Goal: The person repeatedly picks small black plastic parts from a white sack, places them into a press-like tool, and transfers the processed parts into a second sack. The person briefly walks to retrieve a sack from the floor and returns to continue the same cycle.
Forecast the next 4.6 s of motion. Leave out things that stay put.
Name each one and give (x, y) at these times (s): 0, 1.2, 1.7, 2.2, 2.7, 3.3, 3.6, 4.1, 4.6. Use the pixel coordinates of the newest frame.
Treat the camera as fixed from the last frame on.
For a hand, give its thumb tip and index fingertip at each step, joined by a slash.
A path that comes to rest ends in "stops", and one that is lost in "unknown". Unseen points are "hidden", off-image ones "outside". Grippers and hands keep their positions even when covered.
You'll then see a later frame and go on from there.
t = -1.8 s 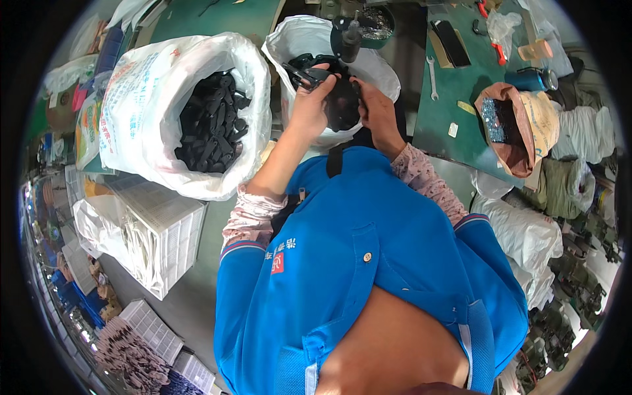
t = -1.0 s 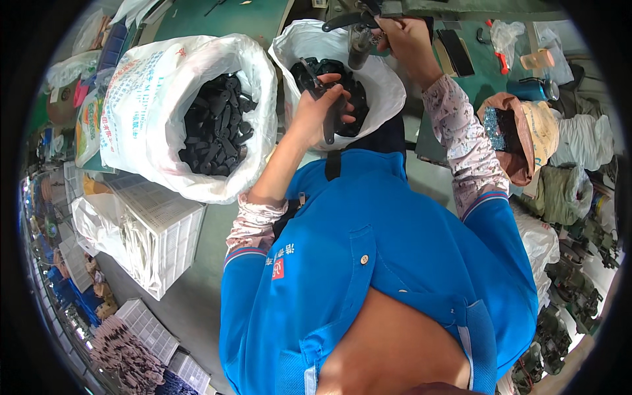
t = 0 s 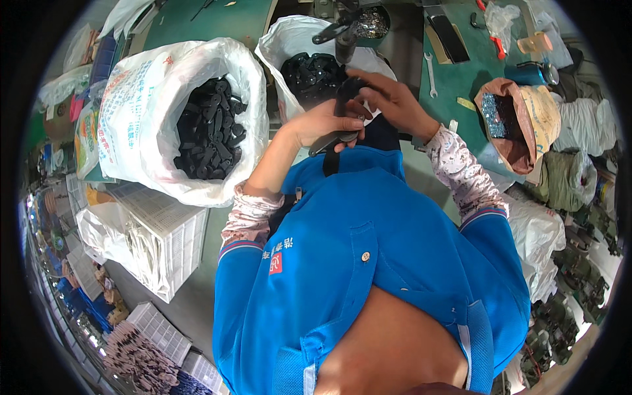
black hinged plastic part: (349, 91) (341, 24) hidden hidden hidden hidden hidden hidden hidden
black hinged plastic part: hidden hidden hidden (358, 30) (350, 27) (358, 6) hidden hidden hidden
left hand: (361, 125)/(370, 117) (346, 79)/(344, 74) (325, 77)/(322, 76) (311, 77)/(291, 67) (271, 122)/(273, 95) (234, 118)/(218, 101) (242, 106)/(202, 83) (236, 123)/(215, 92) (245, 138)/(223, 106)
right hand: (365, 95)/(352, 76) (358, 73)/(348, 71) (378, 79)/(363, 75) (371, 36)/(363, 22) (380, 47)/(377, 39) (392, 46)/(387, 36) (376, 83)/(371, 75) (378, 106)/(370, 101) (362, 105)/(354, 101)

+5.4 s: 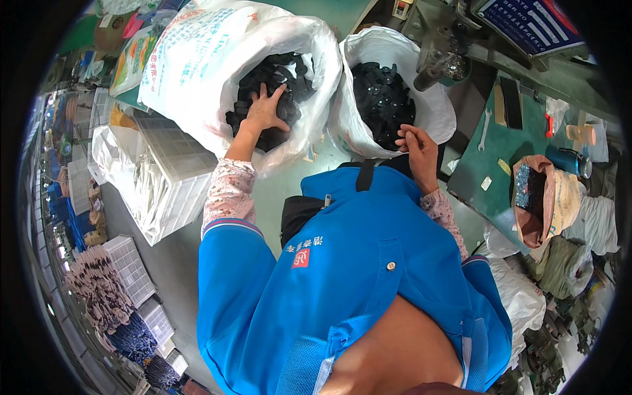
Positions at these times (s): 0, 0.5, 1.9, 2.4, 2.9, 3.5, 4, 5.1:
bunch of black plastic parts: hidden hidden hidden (258, 109) (259, 109) (292, 94) (352, 90) (381, 101)
left hand: (284, 128)/(285, 85) (280, 121)/(285, 86) (279, 120)/(297, 100) (261, 92)/(253, 83) (256, 92)/(260, 85) (284, 97)/(302, 79) (345, 81)/(373, 85) (387, 105)/(402, 89)
right hand: (409, 133)/(402, 126) (408, 137)/(402, 131) (409, 146)/(403, 140) (410, 145)/(403, 139) (401, 142)/(395, 136) (362, 129)/(358, 116) (394, 112)/(378, 97) (439, 119)/(442, 100)

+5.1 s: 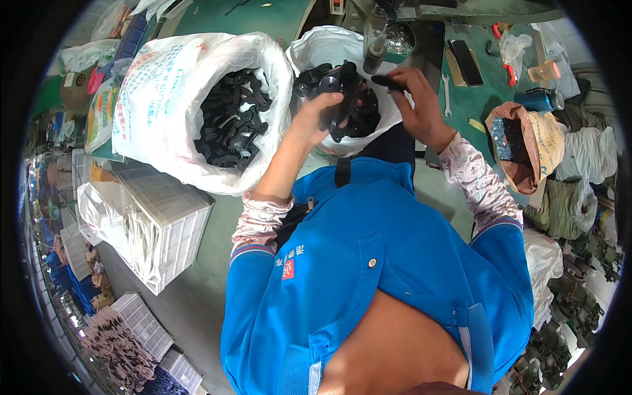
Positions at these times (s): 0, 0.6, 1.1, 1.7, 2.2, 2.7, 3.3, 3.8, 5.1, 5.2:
bunch of black plastic parts: (334, 94) (330, 99) (330, 95) (344, 92) (355, 121) (344, 105) (342, 94) (344, 107) (320, 94) (321, 93)
black hinged plastic part: (388, 83) (382, 47) (378, 27) (380, 31) (380, 31) hidden hidden hidden hidden hidden
black hinged plastic part: hidden hidden hidden hidden hidden hidden hidden (370, 81) (379, 37) (379, 36)
left hand: (339, 95)/(351, 77) (337, 98)/(351, 73) (334, 96)/(355, 73) (356, 94)/(366, 70) (369, 114)/(377, 110) (353, 105)/(370, 88) (344, 93)/(366, 76) (349, 102)/(369, 92) (321, 80)/(353, 71) (320, 79)/(353, 70)
right hand: (394, 93)/(391, 75) (398, 57)/(392, 44) (391, 32)/(387, 41) (379, 81)/(376, 83) (377, 94)/(369, 72) (401, 36)/(392, 34) (383, 42)/(378, 34) (382, 90)/(373, 75) (389, 41)/(382, 37) (388, 44)/(382, 40)

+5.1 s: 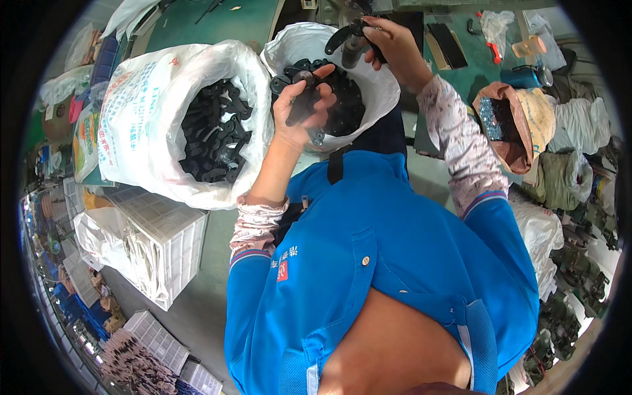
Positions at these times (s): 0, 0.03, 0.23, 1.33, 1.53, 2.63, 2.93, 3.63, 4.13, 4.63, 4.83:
bunch of black plastic parts: (301, 97) (301, 96) (309, 92) (321, 91) (327, 91) (325, 80) (324, 74) (338, 110) (329, 115) (338, 105) (345, 112)
black hinged plastic part: hidden hidden hidden hidden hidden hidden hidden (354, 86) (355, 25) (351, 21) (351, 21)
left hand: (300, 82)/(333, 69) (299, 82)/(333, 67) (306, 81)/(340, 67) (338, 97)/(329, 81) (348, 98)/(335, 81) (335, 81)/(340, 73) (344, 77)/(347, 76) (335, 80)/(348, 95) (313, 74)/(329, 81) (324, 69)/(339, 74) (336, 85)/(346, 84)
right hand: (367, 33)/(360, 29) (367, 37)/(360, 32) (358, 82)/(348, 74) (450, 50)/(442, 48) (379, 72)/(370, 65) (365, 48)/(359, 44) (368, 67)/(358, 67) (371, 89)/(362, 73) (362, 24)/(355, 20) (343, 119)/(342, 93) (364, 116)/(360, 96)

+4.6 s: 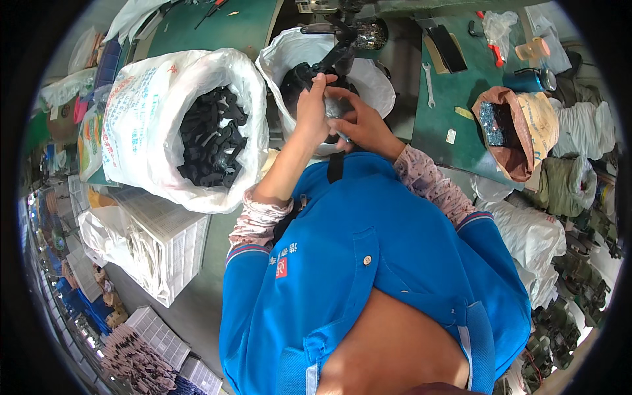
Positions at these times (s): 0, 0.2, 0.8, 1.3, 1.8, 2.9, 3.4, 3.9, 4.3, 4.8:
black hinged plastic part: hidden hidden (344, 94) (350, 39) (351, 37) hidden hidden hidden hidden hidden
left hand: (317, 75)/(333, 79) (329, 90)/(340, 89) (347, 113)/(356, 123) (338, 105)/(342, 102) (255, 137)/(254, 121) (186, 201)/(199, 195) (161, 188)/(171, 192) (231, 137)/(187, 133) (252, 116)/(209, 103) (252, 119)/(210, 114)
right hand: (335, 125)/(336, 98) (357, 122)/(353, 102) (357, 87)/(351, 82) (361, 34)/(354, 30) (378, 48)/(372, 42) (275, 167)/(280, 173) (269, 158)/(279, 166) (279, 154)/(285, 164) (335, 136)/(331, 146) (354, 128)/(349, 134)

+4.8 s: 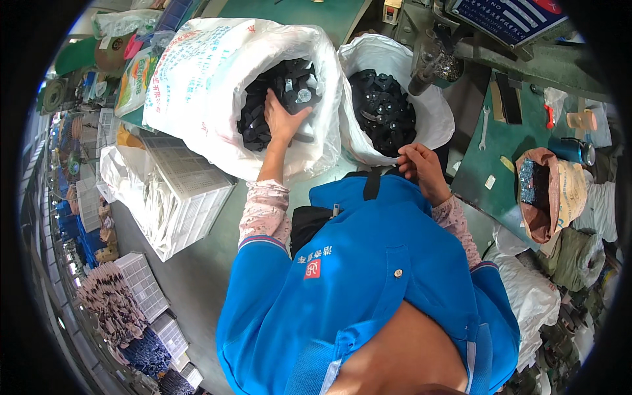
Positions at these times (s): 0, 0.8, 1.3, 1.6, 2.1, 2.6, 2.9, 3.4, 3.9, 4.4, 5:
bunch of black plastic parts: hidden (305, 88) (274, 103) (318, 98) (359, 83) (380, 87) (378, 93) (376, 104) (378, 108) (379, 96) (379, 104)
black hinged plastic part: hidden hidden hidden hidden (414, 100) (436, 88) (437, 63) hidden hidden hidden hidden
left hand: (310, 109)/(268, 91) (307, 102)/(282, 84) (263, 91)/(263, 91) (300, 84)/(301, 83) (368, 95)/(362, 80) (387, 105)/(391, 88) (383, 101)/(390, 87) (377, 100)/(379, 93) (385, 104)/(389, 92) (385, 105)/(386, 100) (383, 102)/(389, 95)

